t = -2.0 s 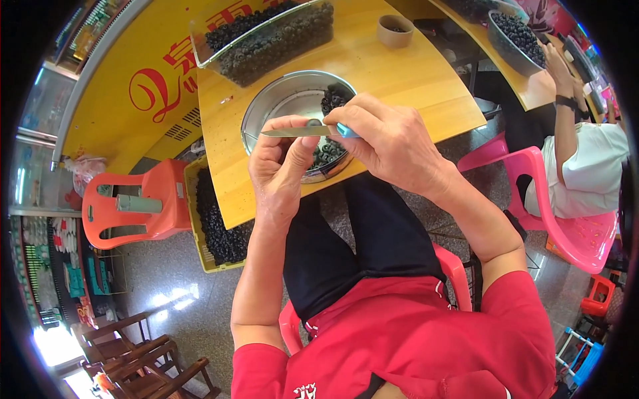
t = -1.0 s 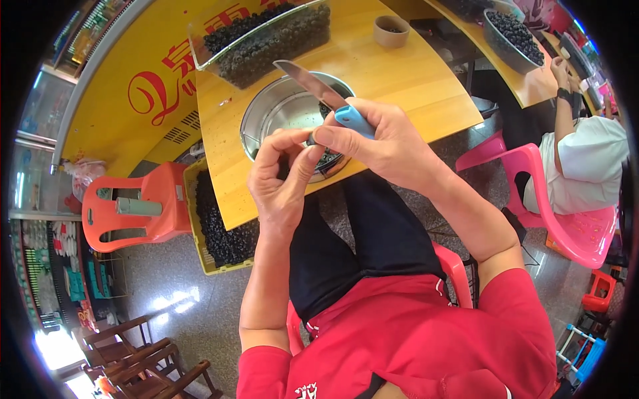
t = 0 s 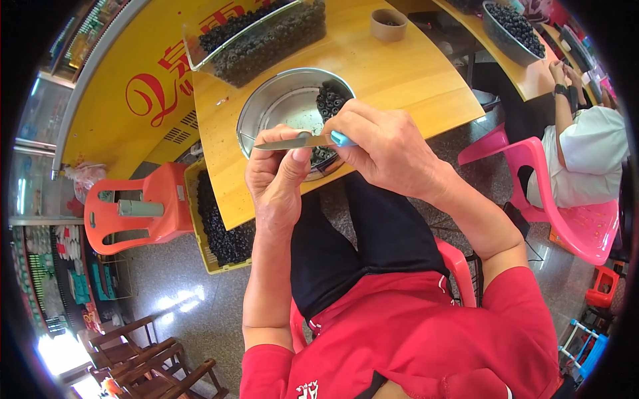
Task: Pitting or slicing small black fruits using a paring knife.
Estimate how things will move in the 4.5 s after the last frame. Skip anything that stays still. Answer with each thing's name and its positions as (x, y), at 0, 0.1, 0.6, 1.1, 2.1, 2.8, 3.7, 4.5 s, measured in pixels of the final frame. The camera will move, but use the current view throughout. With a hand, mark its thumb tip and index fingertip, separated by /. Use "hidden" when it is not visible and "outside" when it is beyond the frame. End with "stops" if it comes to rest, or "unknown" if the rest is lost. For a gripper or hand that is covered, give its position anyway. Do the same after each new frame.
paring knife with blue handle: (319, 141) (319, 144) (316, 112) (325, 111) (332, 109) (417, 73) (420, 75) (342, 70)
small black fruit: (305, 138) (305, 140) (299, 144) (302, 142) (297, 154) hidden hidden hidden
left hand: (300, 144)/(297, 131) (301, 148)/(295, 137) (306, 154)/(295, 142) (301, 155)/(296, 140) (287, 165)/(287, 152) (204, 229)/(212, 226) (273, 138)/(274, 134) (285, 104)/(287, 93)
right hand: (343, 138)/(338, 129) (344, 139)/(338, 130) (315, 138)/(323, 147) (319, 139)/(319, 150) (331, 132)/(325, 148) (404, 75)/(396, 80) (410, 76)/(398, 83) (334, 82)/(330, 91)

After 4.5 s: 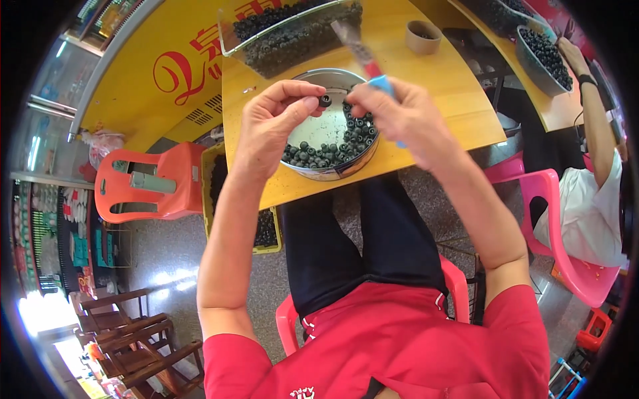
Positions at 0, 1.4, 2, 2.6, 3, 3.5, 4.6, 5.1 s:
paring knife with blue handle: (375, 76) (366, 85) (364, 88) (340, 132) (363, 118) (346, 105) (393, 98) (397, 99)
small black fruit: (324, 101) (338, 121) (337, 131) (329, 129) (319, 150) (328, 136) hidden hidden
left hand: (315, 100)/(318, 90) (335, 130)/(337, 118) (333, 138)/(334, 126) (324, 140)/(327, 126) (314, 159)/(317, 141) (321, 145)/(322, 133) (334, 128)/(323, 127) (337, 137)/(322, 136)
right hand: (366, 86)/(361, 95) (350, 110)/(342, 107) (351, 116)/(347, 113) (358, 138)/(355, 124) (372, 128)/(371, 116) (339, 125)/(341, 136) (382, 111)/(382, 125) (387, 112)/(388, 129)

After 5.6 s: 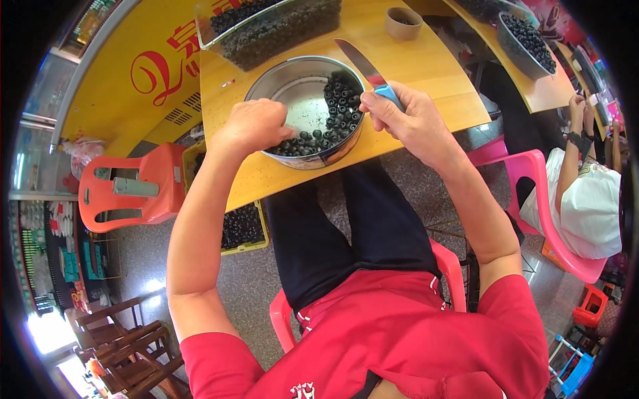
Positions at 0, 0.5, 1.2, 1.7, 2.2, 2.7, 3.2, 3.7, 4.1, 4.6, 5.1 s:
paring knife with blue handle: (377, 83) (372, 85) (361, 88) (358, 89) (352, 89) (348, 108) (330, 132) (350, 106) (329, 111) (419, 83) (422, 85)
small black fruit: hidden hidden (324, 115) (327, 125) (329, 128) (318, 126) (317, 130) (313, 141) (299, 148) hidden hidden
left hand: (286, 130)/(273, 127) (287, 126)/(279, 123) (331, 126)/(325, 115) (326, 135)/(325, 119) (329, 136)/(320, 125) (313, 137)/(310, 124) (315, 140)/(312, 126) (312, 152)/(307, 140) (300, 159)/(290, 146) (208, 210)/(210, 206) (190, 158)/(190, 145)
right hand: (366, 96)/(367, 110) (362, 101)/(361, 114) (340, 106)/(332, 106) (337, 112)/(330, 113) (331, 110)/(327, 116) (340, 122)/(342, 118) (354, 136)/(348, 124) (348, 130)/(349, 121) (320, 138)/(319, 145) (406, 86)/(402, 95) (410, 89)/(406, 96)

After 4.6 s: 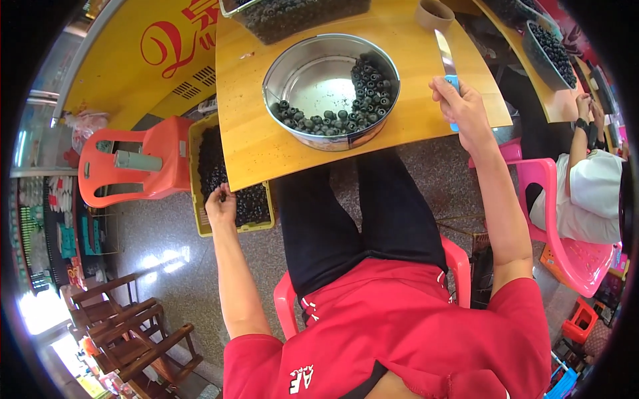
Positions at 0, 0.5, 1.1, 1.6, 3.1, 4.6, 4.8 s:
paring knife with blue handle: (451, 78) (453, 80) (455, 80) (412, 81) (389, 99) (363, 116) (365, 113)
small black fruit: hidden hidden (341, 89) (369, 110) (364, 115) (353, 107) (352, 115)
left hand: (215, 186)/(216, 182) (205, 129)/(205, 115) (339, 94)/(340, 86) (373, 120)/(370, 105) (360, 123)/(359, 112) (347, 114)/(355, 96) (348, 119)/(355, 100)
right hand: (438, 78)/(432, 87) (441, 82)/(435, 89) (442, 82)/(435, 88) (383, 102)/(379, 103) (387, 113)/(384, 104) (386, 124)/(386, 108) (387, 123)/(387, 108)

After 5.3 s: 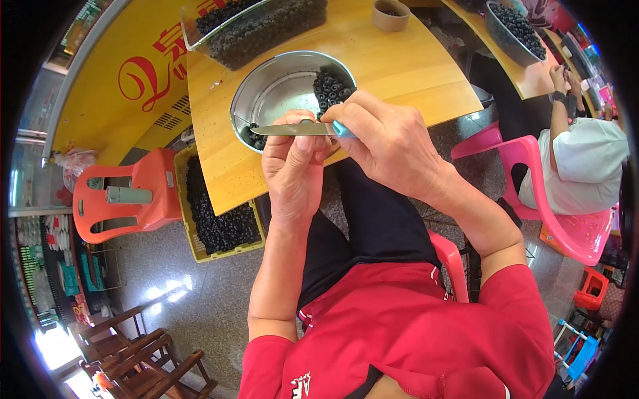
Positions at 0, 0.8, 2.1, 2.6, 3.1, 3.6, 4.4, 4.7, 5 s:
paring knife with blue handle: (321, 130) (338, 96) (328, 136) (336, 99) (328, 124) (325, 132) (348, 113) (337, 104) (340, 102)
small black fruit: (307, 125) (314, 135) (314, 130) (314, 133) (308, 130) (310, 128) (312, 150) (312, 143) (310, 144)
left hand: (304, 134)/(303, 117) (316, 145)/(310, 131) (312, 143)/(304, 126) (314, 142)/(307, 130) (305, 140)/(300, 126) (310, 142)/(305, 121) (312, 163)/(309, 146) (313, 152)/(308, 135) (307, 151)/(302, 132)
right hand: (343, 133)/(339, 118) (323, 130)/(327, 133) (355, 135)/(348, 120) (328, 127)/(332, 130) (342, 131)/(345, 122) (353, 133)/(347, 120) (346, 124)/(350, 117) (329, 142)/(331, 144) (335, 128)/(330, 141)

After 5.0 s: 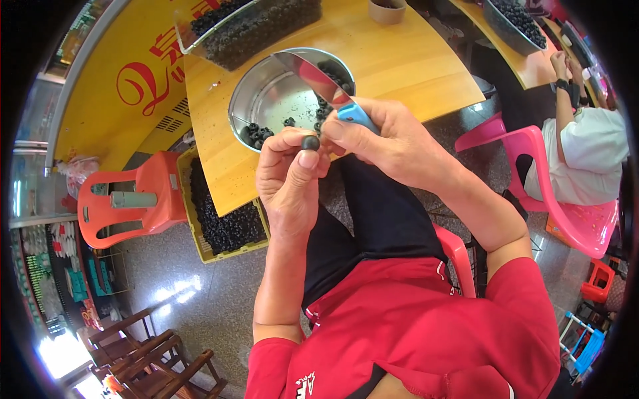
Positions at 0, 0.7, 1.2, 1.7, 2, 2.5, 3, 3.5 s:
paring knife with blue handle: (339, 100) (408, 78) (407, 72) (403, 76) (370, 91) (348, 92) (363, 83) (356, 89)
small black fruit: hidden hidden hidden (290, 118) (310, 107) (325, 112) (330, 113) (333, 121)
left hand: (308, 150)/(302, 132) (149, 132)/(147, 134) (175, 176)/(168, 171) (287, 121)/(280, 115) (310, 121)/(301, 102) (329, 128)/(323, 108) (329, 126)/(328, 109) (330, 130)/(334, 119)
right hand: (335, 126)/(331, 140) (394, 90)/(387, 100) (393, 79)/(389, 88) (391, 83)/(387, 93) (361, 102)/(354, 115) (340, 97)/(337, 126) (341, 107)/(336, 112) (345, 111)/(341, 117)

